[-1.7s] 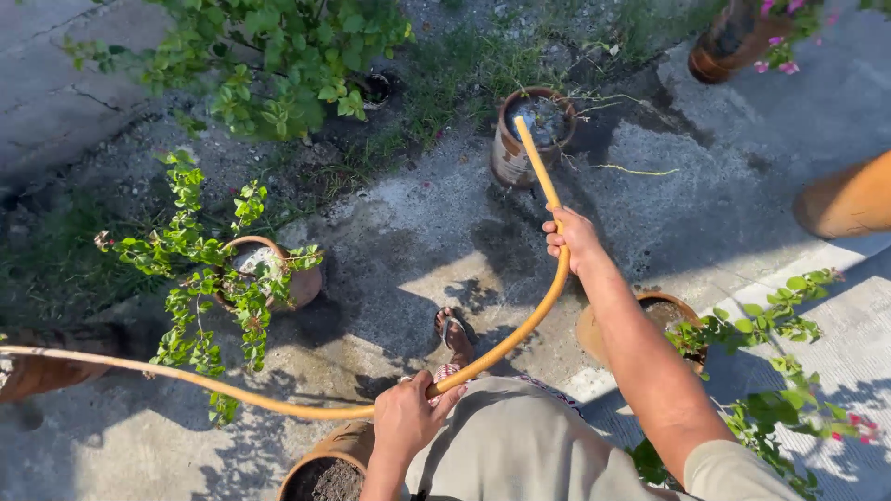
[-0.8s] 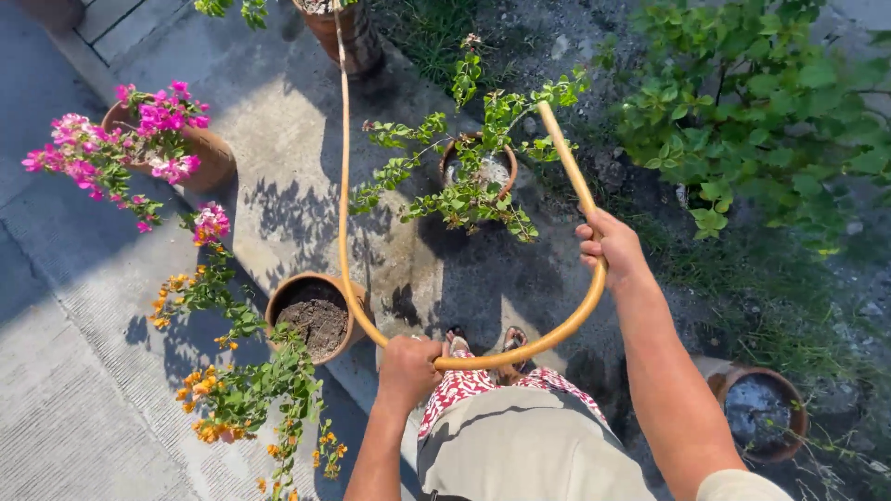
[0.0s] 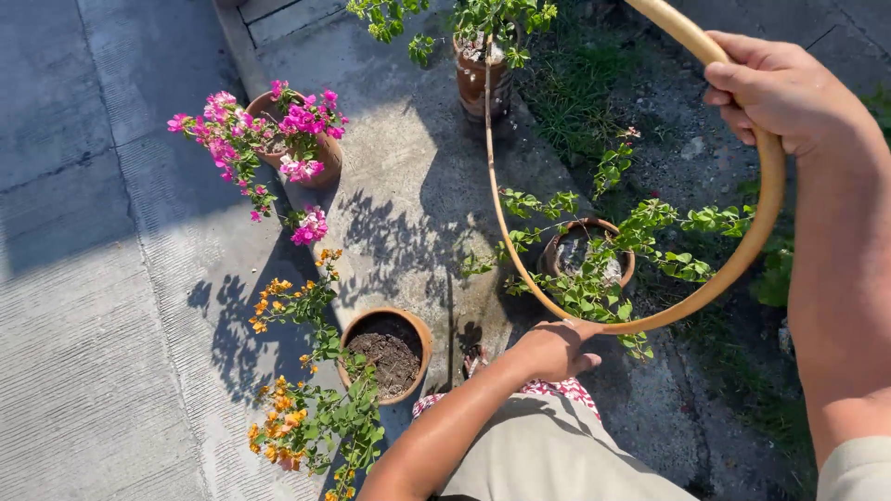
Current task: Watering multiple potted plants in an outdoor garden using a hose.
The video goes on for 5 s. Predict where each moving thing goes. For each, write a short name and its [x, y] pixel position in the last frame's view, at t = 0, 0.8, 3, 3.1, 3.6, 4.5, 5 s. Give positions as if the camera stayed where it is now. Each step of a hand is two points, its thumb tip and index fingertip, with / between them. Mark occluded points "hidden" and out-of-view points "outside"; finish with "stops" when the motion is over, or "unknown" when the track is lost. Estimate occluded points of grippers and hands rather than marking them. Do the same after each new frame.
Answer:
yellow-orange garden hose: [710, 291] [616, 58] outside outside [372, 33] [316, 6] [343, 26]
left hand: [596, 359]/[603, 326] [570, 141]/[582, 127] outside outside [196, 46]/[235, 49] outside/[355, 22] [372, 35]/[379, 53]
right hand: [710, 69]/[689, 38] outside outside outside outside [246, 7]/[249, 19] [285, 25]/[288, 33]

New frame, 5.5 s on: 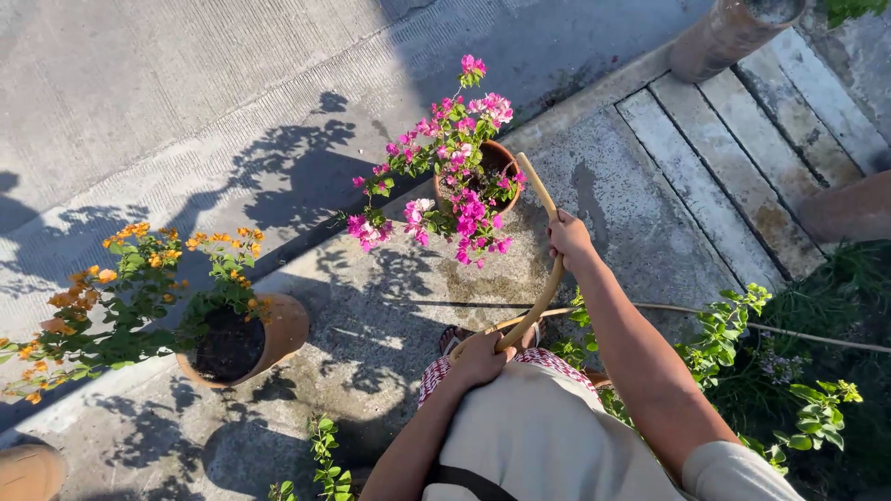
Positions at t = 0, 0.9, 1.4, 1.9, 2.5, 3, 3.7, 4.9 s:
yellow-orange garden hose: [543, 302] [517, 316] [502, 312] [491, 305] [514, 269] [547, 249] [557, 247] [509, 262]
left hand: [508, 352]/[502, 352] [477, 369]/[473, 367] [474, 369]/[466, 368] [469, 362]/[462, 362] [498, 323]/[489, 330] [541, 306]/[528, 312] [550, 298]/[533, 303] [499, 302]/[493, 306]
right hand: [553, 221]/[553, 214] [528, 245]/[532, 236] [507, 236]/[509, 224] [492, 229]/[490, 218] [509, 195]/[507, 186] [527, 182]/[521, 175] [541, 184]/[538, 177] [501, 208]/[499, 203]

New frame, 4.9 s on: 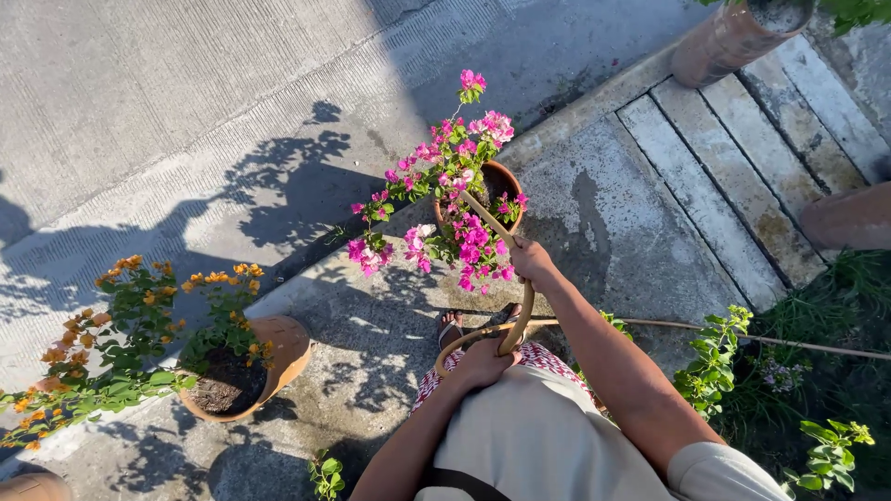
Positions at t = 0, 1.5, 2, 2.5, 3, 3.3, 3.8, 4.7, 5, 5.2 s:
left hand: [518, 360]/[511, 361] [497, 369]/[488, 372] stops
right hand: [515, 250]/[512, 242] [516, 263]/[512, 253] [524, 264]/[525, 254] stops

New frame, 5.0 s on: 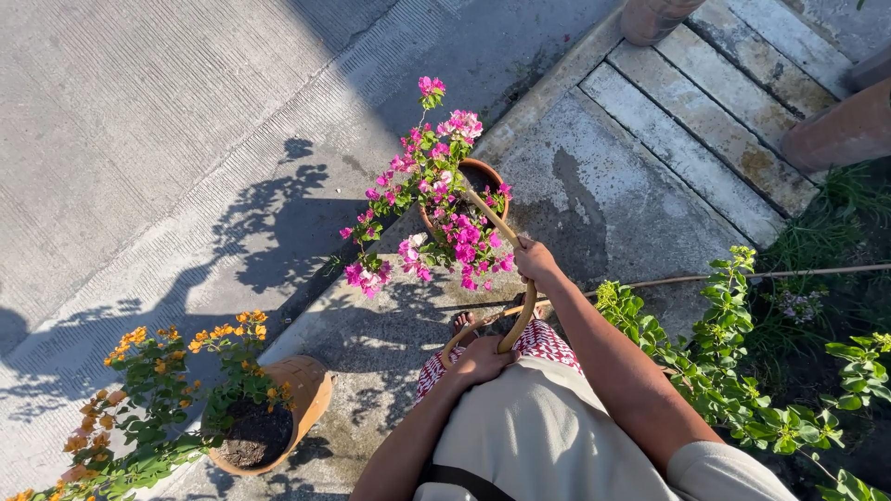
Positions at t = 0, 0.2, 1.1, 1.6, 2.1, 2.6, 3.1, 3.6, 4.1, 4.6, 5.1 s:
yellow-orange garden hose: [528, 310] [528, 310] [528, 310] [528, 311] [527, 312] [527, 312] [527, 310] [527, 309] [526, 307] [592, 290] [744, 221]
left hand: [520, 357]/[506, 360] [521, 356]/[506, 360] [521, 358]/[506, 360] [519, 358]/[505, 360] [520, 358]/[505, 363] [519, 358]/[505, 361] [519, 359]/[506, 360] [519, 357]/[504, 360] [518, 352]/[503, 356] [565, 321]/[551, 325] [702, 240]/[680, 245]
right hand: [519, 250]/[517, 241] [520, 250]/[518, 241] [520, 250]/[517, 241] [520, 251]/[515, 242] [520, 254]/[514, 246] [518, 252]/[511, 245] [518, 252]/[510, 247] [521, 251]/[513, 245] [520, 249]/[516, 240] [597, 214]/[596, 204] [794, 137]/[793, 129]

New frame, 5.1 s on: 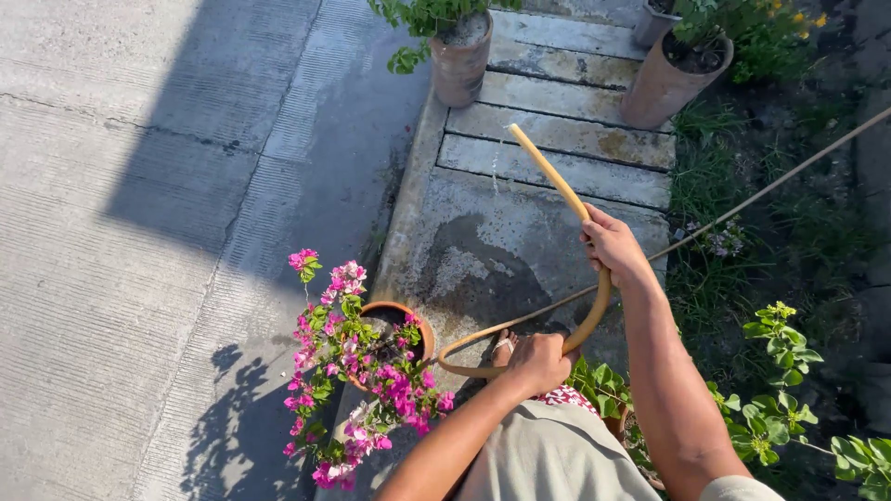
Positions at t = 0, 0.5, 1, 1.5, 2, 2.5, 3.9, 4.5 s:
yellow-orange garden hose: [596, 315] [655, 225] [587, 143] [516, 80] [507, 82] [520, 52] [509, 30] [504, 31]
left hand: [571, 357]/[559, 363] [568, 291]/[559, 290] [528, 209]/[521, 219] [475, 144]/[479, 148] [452, 142]/[442, 140] [474, 107]/[467, 114] [447, 76]/[450, 84] [443, 67]/[445, 71]
right hand: [587, 223]/[587, 206] [661, 102]/[660, 89] [587, 19]/[590, 9] outside [515, 4]/[513, 4] outside outside outside

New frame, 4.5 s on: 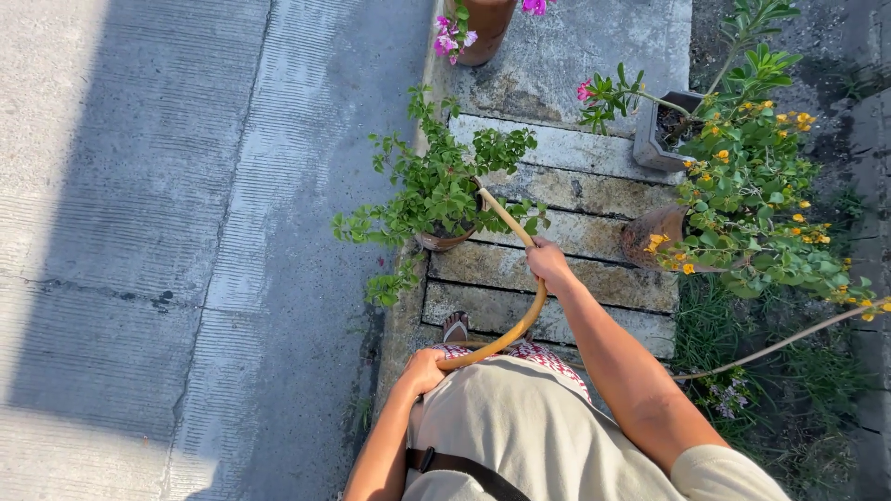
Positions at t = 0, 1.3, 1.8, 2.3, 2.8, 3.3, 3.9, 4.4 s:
left hand: [445, 373]/[447, 371] [490, 360]/[477, 362] stops

